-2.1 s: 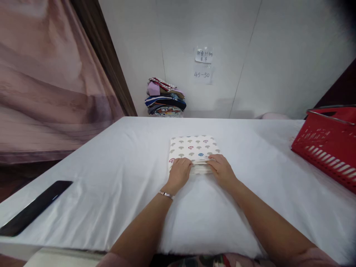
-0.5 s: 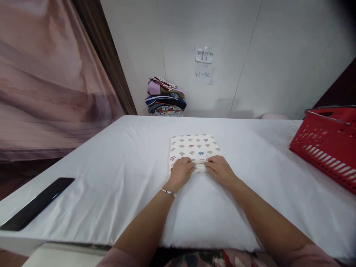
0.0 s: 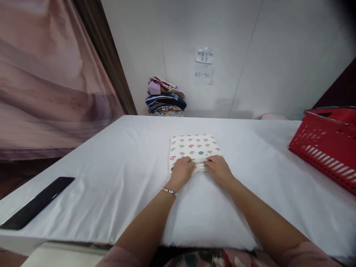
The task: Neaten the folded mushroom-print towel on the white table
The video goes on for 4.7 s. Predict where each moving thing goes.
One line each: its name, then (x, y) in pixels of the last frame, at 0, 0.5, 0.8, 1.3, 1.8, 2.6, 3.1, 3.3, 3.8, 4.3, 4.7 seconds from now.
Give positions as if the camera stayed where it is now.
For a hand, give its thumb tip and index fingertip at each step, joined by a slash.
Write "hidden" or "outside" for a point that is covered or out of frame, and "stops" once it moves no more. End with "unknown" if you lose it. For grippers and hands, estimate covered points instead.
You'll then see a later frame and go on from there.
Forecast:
left hand: (194, 166)/(195, 167) (194, 164)/(196, 166) (194, 165)/(196, 166) (194, 166)/(196, 162) (189, 167)/(194, 170) (191, 165)/(193, 166) (191, 167)/(193, 162) (184, 165)/(189, 162) (185, 168)/(190, 170) stops

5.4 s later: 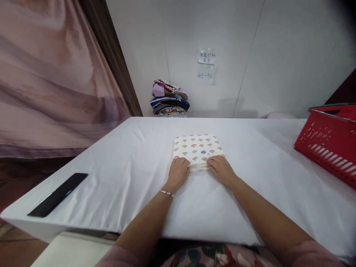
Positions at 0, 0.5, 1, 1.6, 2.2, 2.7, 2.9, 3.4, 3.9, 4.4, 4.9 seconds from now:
left hand: (188, 167)/(190, 165) (187, 167)/(190, 165) (175, 169)/(180, 166) (190, 164)/(191, 157) (197, 172)/(201, 161) (188, 157)/(189, 150) (188, 159)/(187, 152) (188, 149)/(184, 143) stops
right hand: (209, 165)/(206, 164) (210, 165)/(206, 165) (210, 165)/(206, 165) (209, 165)/(205, 165) (198, 158)/(195, 149) (197, 155)/(195, 151) (204, 150)/(206, 144) (205, 151)/(208, 145) (203, 142)/(206, 137) (209, 137)/(209, 135) (215, 146)/(220, 151)

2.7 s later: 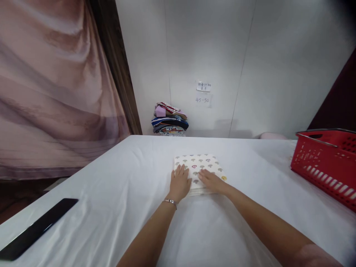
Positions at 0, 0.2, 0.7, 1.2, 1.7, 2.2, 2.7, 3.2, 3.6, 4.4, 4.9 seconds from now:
left hand: (190, 179)/(191, 171) (189, 181)/(189, 174) (189, 170)/(186, 164) stops
right hand: (199, 177)/(197, 173) (205, 171)/(207, 165) (207, 173)/(209, 166) (204, 163)/(206, 157) (210, 157)/(210, 155) (216, 167)/(221, 173) (216, 167)/(219, 170) (219, 172)/(221, 169) (212, 169)/(213, 160) (213, 168)/(214, 161) (222, 170)/(226, 162)

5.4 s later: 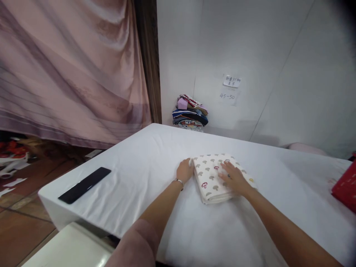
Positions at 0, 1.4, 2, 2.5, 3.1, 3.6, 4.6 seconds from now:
folded white mushroom-print towel: (221, 176) (217, 175) (219, 175) (220, 177) (218, 179) (210, 177) (211, 178)
left hand: (192, 165)/(190, 159) (209, 171)/(207, 163) (202, 177)/(195, 171) (199, 183)/(194, 172) (197, 182)/(190, 172) (187, 171)/(185, 168) (188, 173)/(186, 170)
right hand: (221, 175)/(220, 166) (227, 169)/(227, 162) (241, 175)/(246, 170) (243, 184)/(250, 178) (244, 177)/(251, 173) (237, 179)/(240, 168) (236, 186)/(241, 176)

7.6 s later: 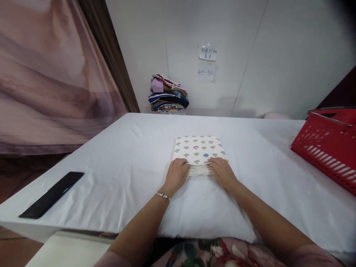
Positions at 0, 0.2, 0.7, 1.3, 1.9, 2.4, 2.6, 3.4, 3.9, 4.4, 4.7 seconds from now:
folded white mushroom-print towel: (200, 153) (200, 153) (200, 153) (200, 154) (199, 154) (199, 153) (199, 154) (203, 155) stops
left hand: (189, 168)/(192, 170) (188, 168)/(191, 168) (188, 170)/(191, 171) (188, 168)/(190, 168) (191, 171)/(191, 173) (186, 162)/(188, 164) (183, 153)/(181, 148) (188, 161)/(185, 151) (194, 164)/(189, 154) stops
right hand: (213, 167)/(208, 168) (214, 167)/(209, 169) (213, 169)/(207, 166) (213, 169)/(207, 167) (212, 168)/(206, 166) (211, 165)/(207, 157) (214, 153)/(215, 145) (221, 147)/(220, 139) (199, 153)/(198, 146) (182, 148)/(183, 141) (186, 146)/(185, 141)

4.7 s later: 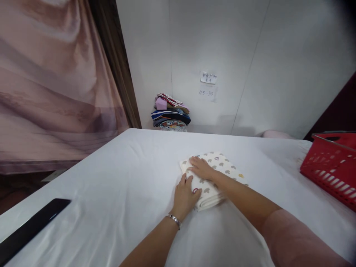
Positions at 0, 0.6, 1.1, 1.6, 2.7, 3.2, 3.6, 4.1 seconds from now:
folded white mushroom-print towel: (212, 179) (211, 177) (216, 184) (215, 184) (217, 189) (215, 185) stops
left hand: (199, 189)/(193, 177) (198, 188)/(192, 175) (191, 184)/(185, 171) (192, 185)/(185, 178) (195, 180)/(187, 179) (192, 174)/(182, 166) (189, 177)/(182, 173) (189, 178)/(185, 174)
right hand: (190, 168)/(189, 161) (226, 166)/(231, 163) (237, 183)/(238, 186) (216, 167)/(215, 157) (227, 172)/(231, 172) (231, 178)/(233, 180) (209, 175)/(210, 180) (193, 183)/(196, 184)

